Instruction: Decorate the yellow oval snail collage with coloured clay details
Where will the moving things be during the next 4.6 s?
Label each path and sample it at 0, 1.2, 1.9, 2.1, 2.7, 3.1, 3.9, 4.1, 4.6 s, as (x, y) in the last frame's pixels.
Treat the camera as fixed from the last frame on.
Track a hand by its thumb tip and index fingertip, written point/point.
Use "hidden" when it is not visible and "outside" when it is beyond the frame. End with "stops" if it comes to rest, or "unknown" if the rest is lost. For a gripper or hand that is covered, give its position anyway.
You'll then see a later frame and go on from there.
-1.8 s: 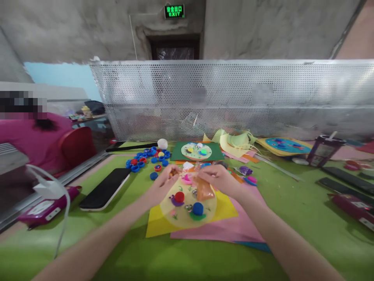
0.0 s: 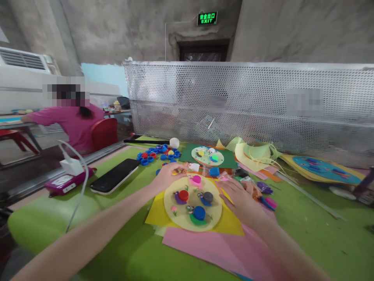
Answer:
piece of orange clay: (178, 171) hidden (214, 208) (211, 212) (214, 208) (214, 207) (215, 203) (212, 211) (223, 198)
left hand: (186, 174)/(187, 170) (212, 214)/(212, 211) (215, 226)/(221, 213) (216, 220)/(216, 221) (216, 215)/(217, 221) (216, 224)/(218, 218) (215, 213)/(219, 205) (217, 225)/(221, 219) (217, 218)/(218, 209)
right hand: (222, 193)/(215, 186) (210, 210)/(203, 198) (210, 209)/(209, 197) (213, 211)/(206, 207) (217, 203)/(211, 204) (211, 209)/(206, 199) (220, 203)/(215, 187) (210, 212)/(204, 203) (233, 194)/(229, 183)

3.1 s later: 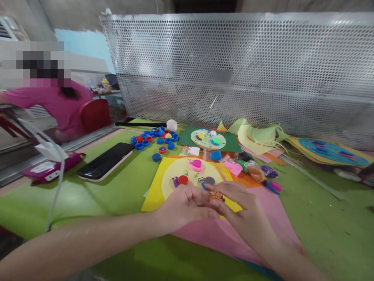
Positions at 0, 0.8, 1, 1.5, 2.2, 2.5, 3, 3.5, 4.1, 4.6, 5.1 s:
piece of orange clay: (217, 196) (218, 192) (215, 201) (227, 185) (213, 199) (218, 195) (216, 198) (219, 202) (220, 197) (215, 203) (220, 209)
left hand: (221, 216)/(222, 209) (219, 204)/(223, 194) (221, 217)/(225, 209) (221, 209)/(221, 198) (222, 209)/(226, 207) (224, 212)/(228, 204) (227, 219)/(229, 212) (225, 216)/(229, 210) (223, 207)/(228, 205) (227, 212)/(230, 209) (222, 212)/(234, 212)
right hand: (213, 198)/(207, 187) (224, 192)/(219, 174) (212, 202)/(205, 192) (239, 181)/(234, 169) (223, 194)/(215, 189) (232, 184)/(227, 172) (223, 193)/(217, 178) (219, 197)/(209, 183) (226, 188)/(216, 186) (215, 198)/(204, 196) (221, 203)/(208, 202)

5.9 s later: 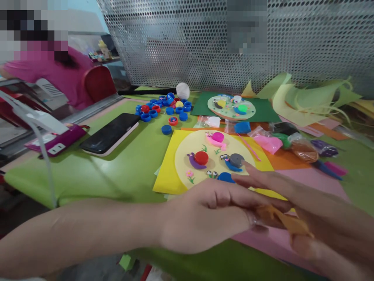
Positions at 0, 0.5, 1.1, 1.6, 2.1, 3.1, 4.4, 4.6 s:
piece of orange clay: (283, 219) (259, 224) (283, 215) (263, 182) (268, 200) (274, 230) (270, 222) (256, 205)
left hand: (261, 219)/(311, 221) (242, 217)/(276, 224) (287, 229)/(316, 214) (268, 182)/(274, 188) (246, 188)/(230, 195) (257, 204)/(248, 236) (264, 204)/(272, 228) (284, 245)/(268, 218)

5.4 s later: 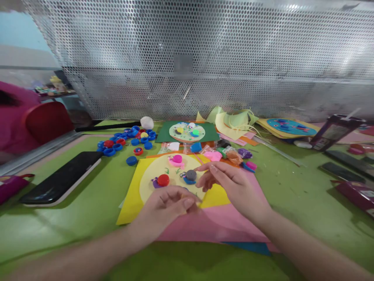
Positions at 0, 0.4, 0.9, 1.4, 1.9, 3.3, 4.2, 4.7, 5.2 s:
piece of orange clay: (187, 187) (185, 178) (187, 185) (201, 182) (206, 172) (220, 255) (220, 216) (203, 232) hidden
yellow oval snail collage: (174, 181) (174, 181) (174, 181) (174, 183) (177, 179) (179, 183) (186, 172) (186, 174) (187, 176)
pink paper sheet: (222, 215) (222, 215) (222, 215) (222, 215) (222, 215) (222, 215) (223, 200) (225, 196) (226, 194)
left hand: (196, 199)/(197, 204) (177, 170)/(191, 171) (187, 187)/(179, 160) (169, 213)/(175, 159) (161, 205)/(160, 158) (157, 226)/(161, 169) (175, 202)/(167, 159) (170, 209)/(167, 164) (170, 212)/(168, 168)
right hand: (209, 165)/(200, 172) (199, 186)/(192, 169) (191, 200)/(185, 178) (203, 184)/(197, 184) (205, 171)/(206, 182) (219, 259)/(224, 264) (216, 217)/(221, 222) (205, 232)/(201, 241) unknown

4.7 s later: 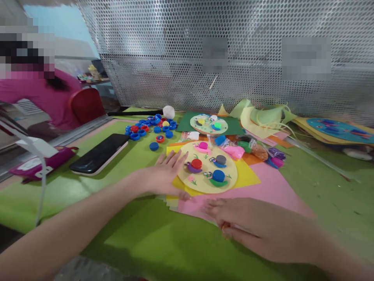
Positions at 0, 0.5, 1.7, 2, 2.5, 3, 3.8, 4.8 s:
piece of orange clay: (225, 227) hidden (200, 192) (202, 194) hidden hidden hidden hidden
left hand: (189, 198)/(187, 154) (190, 200)/(188, 157) (197, 186)/(189, 157) (197, 185)/(189, 157) (195, 180)/(188, 156) (195, 189)/(188, 156) (193, 184)/(185, 156) (193, 185)/(186, 157)

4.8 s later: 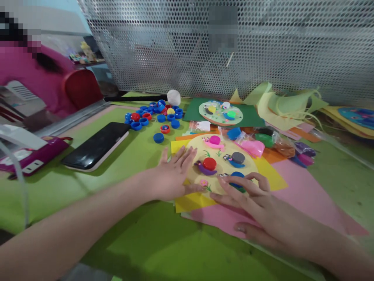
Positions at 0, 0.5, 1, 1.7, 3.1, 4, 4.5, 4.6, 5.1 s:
piece of orange clay: hidden (223, 200) (229, 209) (232, 202) (225, 203) (218, 196) (218, 197) (220, 197) (223, 199)
right hand: (235, 218)/(215, 185) (245, 201)/(228, 175) (222, 201)/(220, 172) (217, 193)/(213, 173) (246, 203)/(232, 173) (249, 216)/(227, 189) (250, 219)/(231, 189) (255, 219)/(236, 189) (230, 210)/(221, 173)

